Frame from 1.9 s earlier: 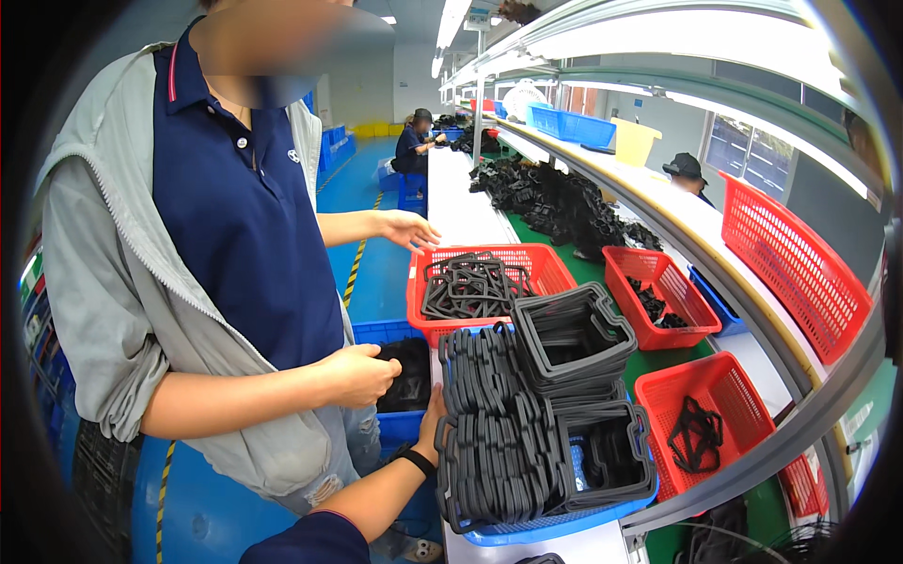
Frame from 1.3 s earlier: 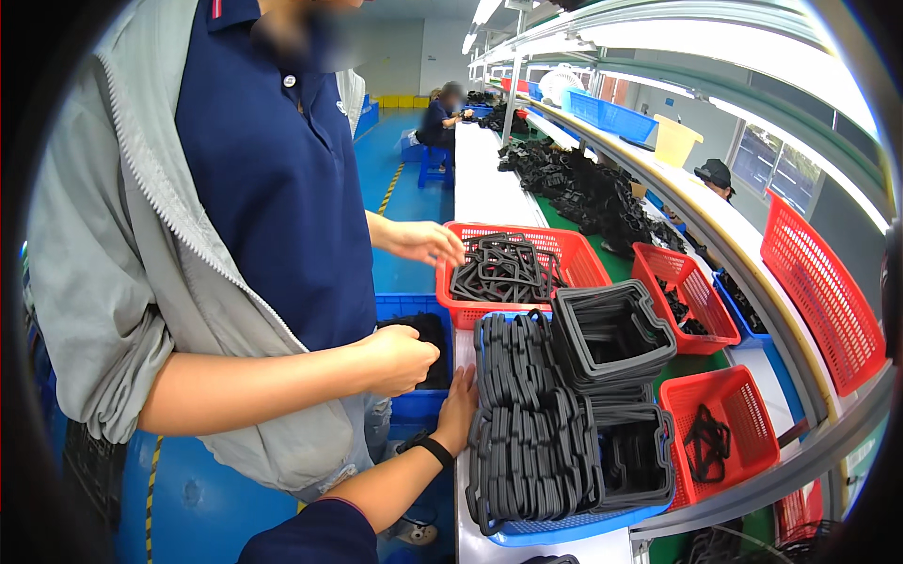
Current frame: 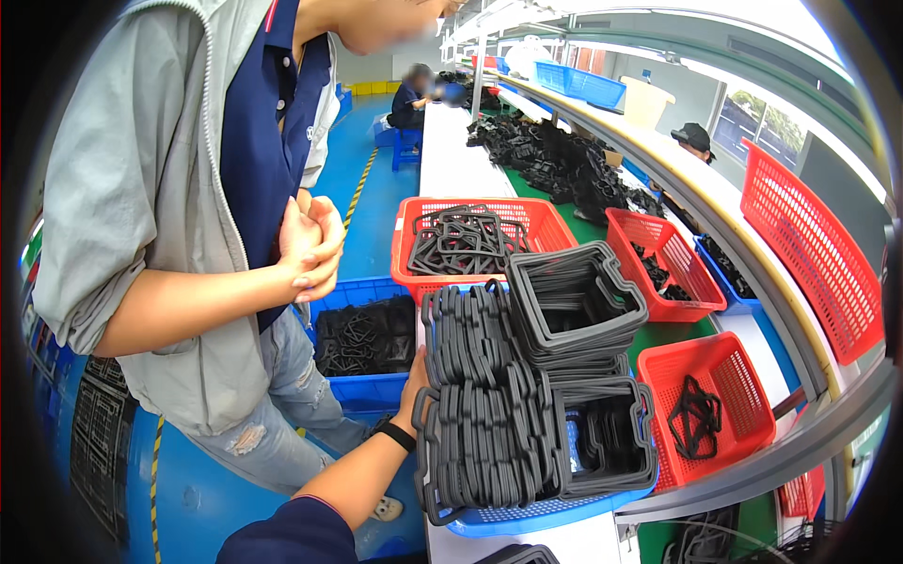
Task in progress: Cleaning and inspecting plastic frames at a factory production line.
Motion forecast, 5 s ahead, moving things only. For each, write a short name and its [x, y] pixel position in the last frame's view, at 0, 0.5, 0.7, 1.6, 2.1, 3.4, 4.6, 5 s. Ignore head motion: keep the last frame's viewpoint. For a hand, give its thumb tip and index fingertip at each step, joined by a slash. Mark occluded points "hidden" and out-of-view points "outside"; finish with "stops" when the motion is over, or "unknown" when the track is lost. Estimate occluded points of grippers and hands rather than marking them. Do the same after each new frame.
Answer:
blue-handled trimming knife: hidden outside outside outside outside hidden [706, 549] hidden
left hand: [447, 383]/[427, 348] [430, 372]/[411, 337] [429, 367]/[411, 332] [408, 359]/[394, 326] [414, 360]/[401, 329] [436, 355]/[429, 334] [374, 544]/[387, 535] outside
right hand: outside outside outside outside outside outside [706, 540]/[713, 548] unknown

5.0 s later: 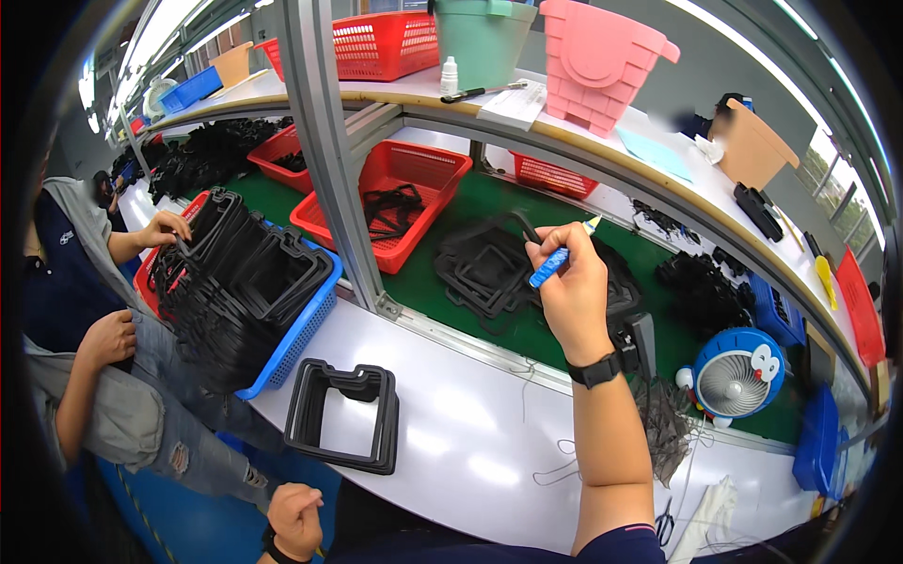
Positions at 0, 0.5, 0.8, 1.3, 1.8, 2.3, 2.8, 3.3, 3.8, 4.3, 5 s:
blue-handled trimming knife: [556, 259] [577, 268] [620, 303] [622, 333] [543, 442] [533, 460] [542, 468] [559, 448] [548, 444] [542, 445] [543, 454]
bunch of black mesh frames: hidden hidden [574, 284] [566, 329] [480, 465] [477, 469] [479, 470] [480, 474] [485, 468] [485, 470] [489, 480]
left hand: [309, 496]/[314, 494] [373, 513]/[383, 520] [386, 512]/[399, 518] [439, 519]/[452, 510] [441, 459]/[446, 429] [435, 457]/[439, 453] [436, 456]/[439, 448] [443, 460]/[449, 442] [489, 453]/[491, 421] [492, 435]/[497, 422] [504, 460]/[509, 435]
right hand: [528, 250]/[544, 251] [565, 261]/[584, 260] [602, 292]/[626, 299] [590, 328]/[621, 320] [515, 449]/[541, 432] [517, 459]/[521, 445] [521, 462]/[519, 453] [540, 443]/[543, 434] [526, 446]/[533, 437] [523, 448]/[526, 426] [521, 458]/[526, 437]

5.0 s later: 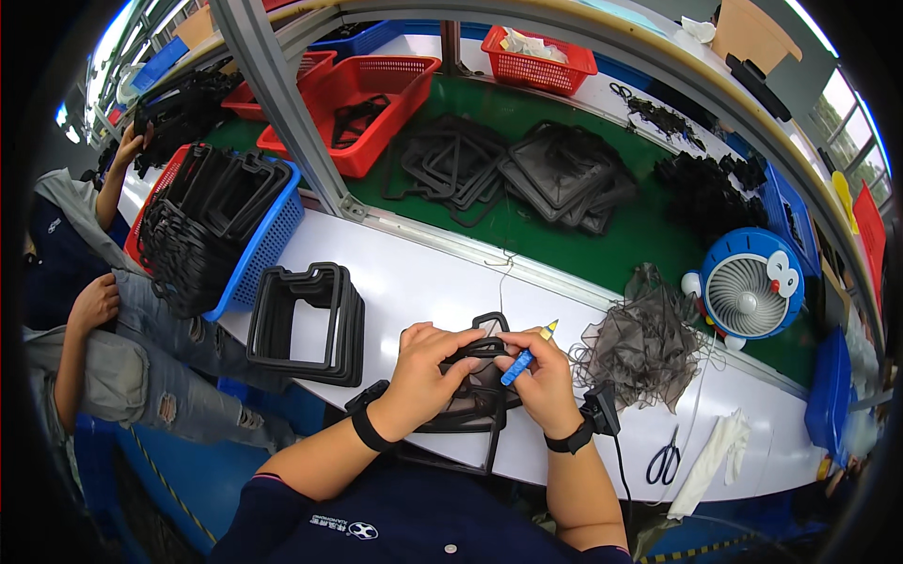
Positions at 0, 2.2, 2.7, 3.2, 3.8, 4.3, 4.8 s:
blue-handled trimming knife: [522, 361] [569, 321] [608, 177] [612, 237] [528, 378] [536, 371] [538, 373]
bunch of black mesh frames: hidden [561, 168] [552, 173] [516, 244] [465, 370] [468, 373] [464, 377]
left hand: [476, 366]/[480, 336] [470, 372]/[459, 311] [488, 429]/[488, 372] [461, 383]/[431, 318] [465, 380]/[471, 341] [476, 362]/[481, 346] [478, 369]/[485, 354]
right hand: [497, 365]/[501, 339] [557, 304]/[552, 296] [590, 171]/[615, 171] [577, 237]/[592, 212] [505, 381]/[510, 363] [516, 366]/[511, 352] [513, 365]/[510, 358]

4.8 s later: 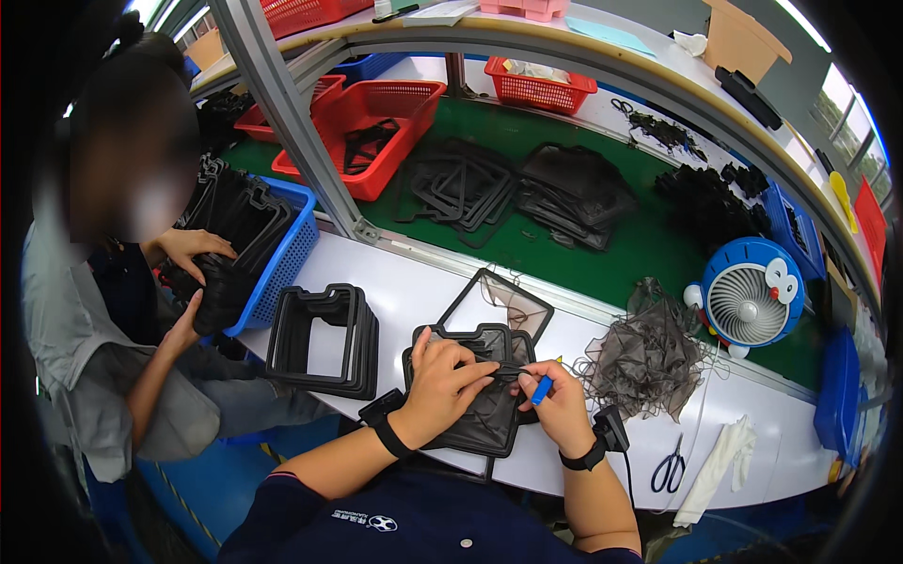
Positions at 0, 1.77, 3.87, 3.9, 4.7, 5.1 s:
blue-handled trimming knife: [543, 386] [568, 307] [533, 431] [525, 434] [452, 467] [490, 451]
bunch of black mesh frames: [473, 391] [490, 305] stops
left hand: [486, 383]/[493, 368] [444, 418]/[443, 376] [428, 412]/[423, 388] [428, 411]/[422, 389] [423, 415]/[437, 403] [426, 424]/[436, 413]
right hand: [519, 379]/[517, 372] [556, 316]/[576, 275] [513, 416]/[523, 387] [508, 421]/[518, 387] [436, 448]/[436, 438] [486, 433]/[482, 417]

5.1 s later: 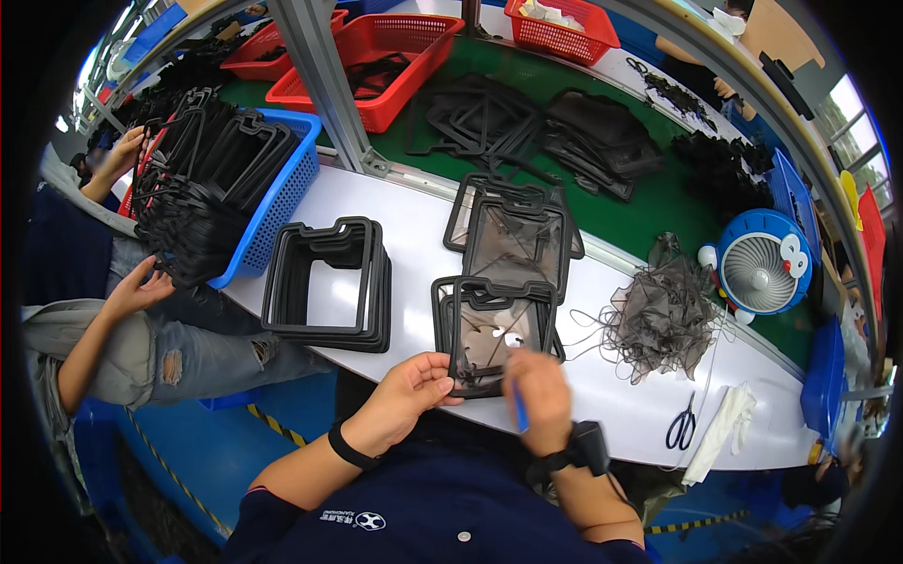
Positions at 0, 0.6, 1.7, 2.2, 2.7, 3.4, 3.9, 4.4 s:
blue-handled trimming knife: [519, 406] hidden [674, 357] [528, 427] [569, 416] [570, 423] [568, 425] [436, 326]
black plastic frame: [501, 338] [485, 370] [484, 369] [482, 372] [486, 404] [483, 411] [474, 413] [329, 272]
left hand: [449, 378]/[459, 365] [409, 378]/[417, 371] [421, 381]/[422, 360] [429, 384]/[431, 371] [435, 368]/[436, 364] [433, 369]/[420, 364] [420, 376]/[406, 374] [279, 332]/[265, 300]
right hand: [513, 385]/[511, 368] [738, 308]/[742, 311] [688, 349]/[689, 323] [511, 411]/[527, 407] [547, 389]/[560, 392] [539, 395]/[559, 399] [536, 392]/[556, 399] [394, 334]/[414, 272]

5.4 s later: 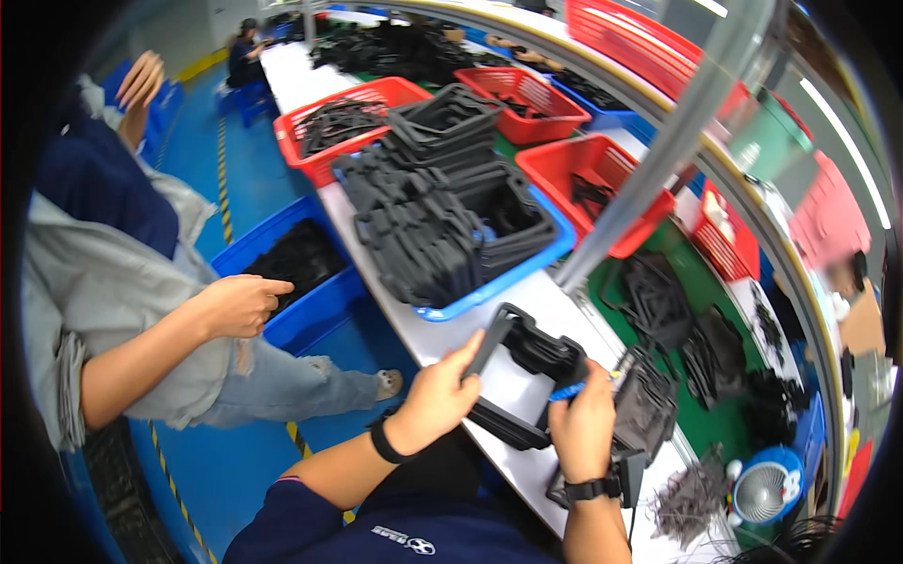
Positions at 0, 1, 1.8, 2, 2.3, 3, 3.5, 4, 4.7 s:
blue-handled trimming knife: [573, 389] [575, 400] [582, 532] [634, 550] [581, 545] [582, 543] [581, 543] [713, 506] [596, 548]
black plastic frame: hidden hidden [586, 468] [615, 495] [607, 480] [611, 479] [610, 480] [572, 497] [599, 514]
left hand: [472, 378]/[478, 332] [469, 382]/[479, 334] [540, 480]/[541, 478] [557, 514]/[559, 512] [566, 492]/[568, 493] [570, 505]/[576, 489] [569, 507]/[574, 492] [517, 498]/[525, 488] [546, 546]/[564, 536]
right hand: [573, 397]/[591, 362] [565, 403]/[596, 375] [576, 523]/[587, 515] [629, 536]/[632, 526] [579, 533]/[578, 522] [572, 528]/[586, 522] [572, 528]/[584, 522] [715, 496]/[719, 495] [571, 546]/[584, 517]

